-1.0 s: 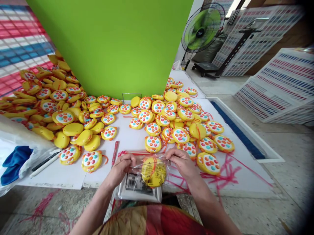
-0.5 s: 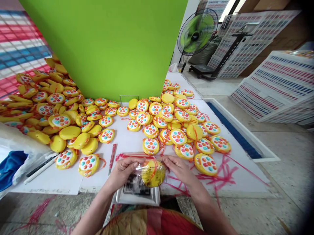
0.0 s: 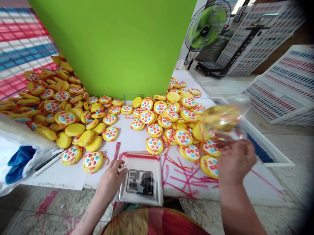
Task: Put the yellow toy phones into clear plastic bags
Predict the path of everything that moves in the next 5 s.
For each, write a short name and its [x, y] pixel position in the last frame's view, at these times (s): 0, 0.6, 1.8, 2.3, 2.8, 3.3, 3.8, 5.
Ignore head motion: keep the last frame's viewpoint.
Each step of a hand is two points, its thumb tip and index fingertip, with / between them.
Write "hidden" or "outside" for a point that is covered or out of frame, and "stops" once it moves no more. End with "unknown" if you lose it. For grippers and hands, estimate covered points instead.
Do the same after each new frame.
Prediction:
yellow toy phone: [155, 146] [153, 145] [165, 147] [159, 147] [150, 158] [151, 165] [148, 177] [155, 173]
clear plastic bag: [141, 178] [141, 178] [152, 177] [152, 176] [151, 175] [151, 174] [148, 172] [153, 173]
pink adhesive backing strip: hidden hidden hidden hidden hidden hidden [147, 153] [167, 148]
left hand: [126, 168]/[126, 164] [124, 175]/[122, 168] [150, 160]/[148, 158] [152, 161]/[152, 156] [150, 160]/[150, 159] [149, 157]/[150, 158] [140, 154]/[136, 145] [147, 155]/[150, 153]
right hand: [229, 141]/[223, 134] [152, 150]/[151, 141] [170, 146]/[171, 134] [165, 144]/[163, 136] [153, 151]/[150, 147] [160, 150]/[155, 144] [163, 152]/[159, 146] [174, 140]/[175, 133]

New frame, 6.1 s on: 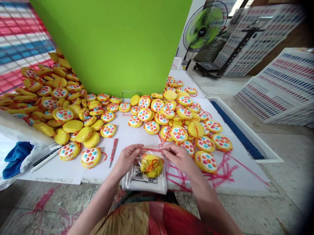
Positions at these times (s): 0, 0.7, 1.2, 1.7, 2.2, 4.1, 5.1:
yellow toy phone: [151, 166] [152, 166] [275, 95] hidden hidden hidden hidden
yellow toy phone: [187, 148] [187, 148] [187, 148] [184, 147] [196, 141] [154, 144] [148, 155]
clear plastic bag: [149, 166] [149, 166] [279, 96] hidden hidden hidden hidden
left hand: [143, 150]/[144, 147] [136, 152]/[140, 157] [147, 154]/[147, 155] [149, 155]/[146, 155] [148, 155]/[149, 153] [149, 159]/[149, 157] [147, 153]/[147, 153]
right hand: [163, 152]/[159, 150] [165, 151]/[161, 156] [239, 139]/[239, 130] [182, 153]/[183, 141] [196, 146]/[201, 136] [158, 141]/[157, 133] [156, 145]/[153, 139]

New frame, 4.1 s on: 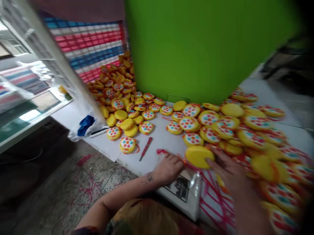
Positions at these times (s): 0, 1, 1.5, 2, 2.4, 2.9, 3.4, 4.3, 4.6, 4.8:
yellow toy phone: [200, 157] [186, 165] [180, 182] [183, 178] [186, 179] [187, 176] [189, 175] [189, 175] [190, 175] [191, 175]
clear plastic bag: [181, 183] [179, 179] [181, 179] [182, 174] [181, 180] [185, 175] [184, 175] [185, 175] stops
pink adhesive backing strip: hidden hidden [190, 162] [188, 159] [212, 165] [248, 174] [224, 191] hidden hidden hidden
left hand: [185, 169]/[184, 167] [183, 162]/[183, 163] [185, 160]/[184, 161] [180, 156]/[177, 159] [184, 160]/[189, 163] [182, 154]/[182, 154] [182, 153]/[183, 154] [183, 157]/[184, 158] [177, 156]/[179, 157] [178, 154]/[174, 159]
right hand: [203, 156]/[202, 146] [197, 158]/[194, 151] [201, 159]/[203, 147] [204, 161]/[205, 149] [187, 157]/[181, 146] [273, 177]/[281, 175] [254, 225]/[236, 206] [201, 164]/[197, 161] [212, 170]/[205, 168] [214, 172]/[206, 171]

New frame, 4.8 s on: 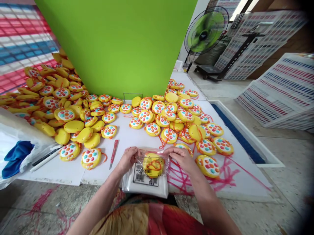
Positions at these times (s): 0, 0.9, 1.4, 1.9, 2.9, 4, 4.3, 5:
yellow toy phone: [154, 165] [267, 111] hidden hidden hidden hidden hidden hidden
yellow toy phone: [184, 150] [182, 151] [197, 139] [180, 144] [150, 153] [149, 154] [149, 156] [154, 180]
clear plastic bag: [152, 167] [269, 111] hidden hidden hidden hidden hidden hidden
clear plastic bag: hidden [148, 172] [149, 171] [148, 171] [149, 172] [146, 175] [146, 178] [152, 174]
left hand: [140, 150]/[139, 156] [151, 160]/[151, 158] [152, 157]/[150, 157] [151, 157]/[151, 159] [153, 157]/[150, 157] [149, 158]/[148, 156] [146, 154]/[148, 147] [151, 160]/[151, 163]
right hand: [169, 154]/[165, 154] [182, 146]/[188, 137] [204, 137]/[199, 132] unknown

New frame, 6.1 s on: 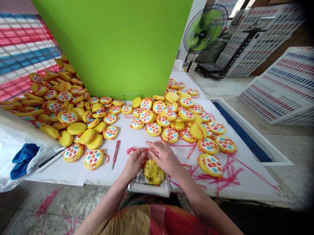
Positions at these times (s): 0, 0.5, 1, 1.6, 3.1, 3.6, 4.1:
yellow toy phone: [154, 172] [156, 171] [155, 167] [153, 167] hidden [234, 122] hidden
yellow toy phone: [210, 165] [210, 165] [210, 165] [210, 165] [210, 165] [206, 161] [207, 141]
clear plastic bag: [152, 171] [153, 169] [153, 167] [152, 167] hidden [234, 122] hidden
pink adhesive backing strip: [153, 148] [165, 145] [174, 153] hidden hidden hidden hidden
right hand: [152, 151]/[145, 142] [172, 139]/[173, 134] [184, 155]/[182, 150] [160, 152]/[159, 153] unknown

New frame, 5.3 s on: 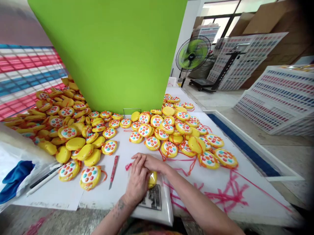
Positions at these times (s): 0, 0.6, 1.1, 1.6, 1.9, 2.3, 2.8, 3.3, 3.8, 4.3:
yellow toy phone: [151, 178] [150, 175] [149, 188] [151, 186] [152, 188] [153, 189] [154, 184] stops
clear plastic bag: [151, 193] [149, 190] [148, 186] [149, 188] [150, 189] [151, 190] [151, 186] stops
pink adhesive backing strip: hidden hidden [149, 166] [143, 165] [143, 164] [167, 168] [192, 173] hidden hidden hidden
left hand: [147, 172]/[150, 173] [149, 169]/[149, 172] [141, 165]/[139, 161] [141, 164]/[144, 167] [145, 168]/[148, 166] [146, 171]/[152, 170] [144, 165]/[145, 165] [144, 168]/[146, 169] [142, 170]/[144, 171] [142, 167]/[141, 174]
right hand: [139, 161]/[133, 160] [159, 163]/[154, 155] [159, 161]/[154, 153] [148, 168]/[144, 159] [149, 165]/[143, 156] [148, 163]/[140, 157] [209, 176]/[207, 171] [163, 165]/[161, 166] [168, 169]/[165, 169] [165, 166]/[161, 162]

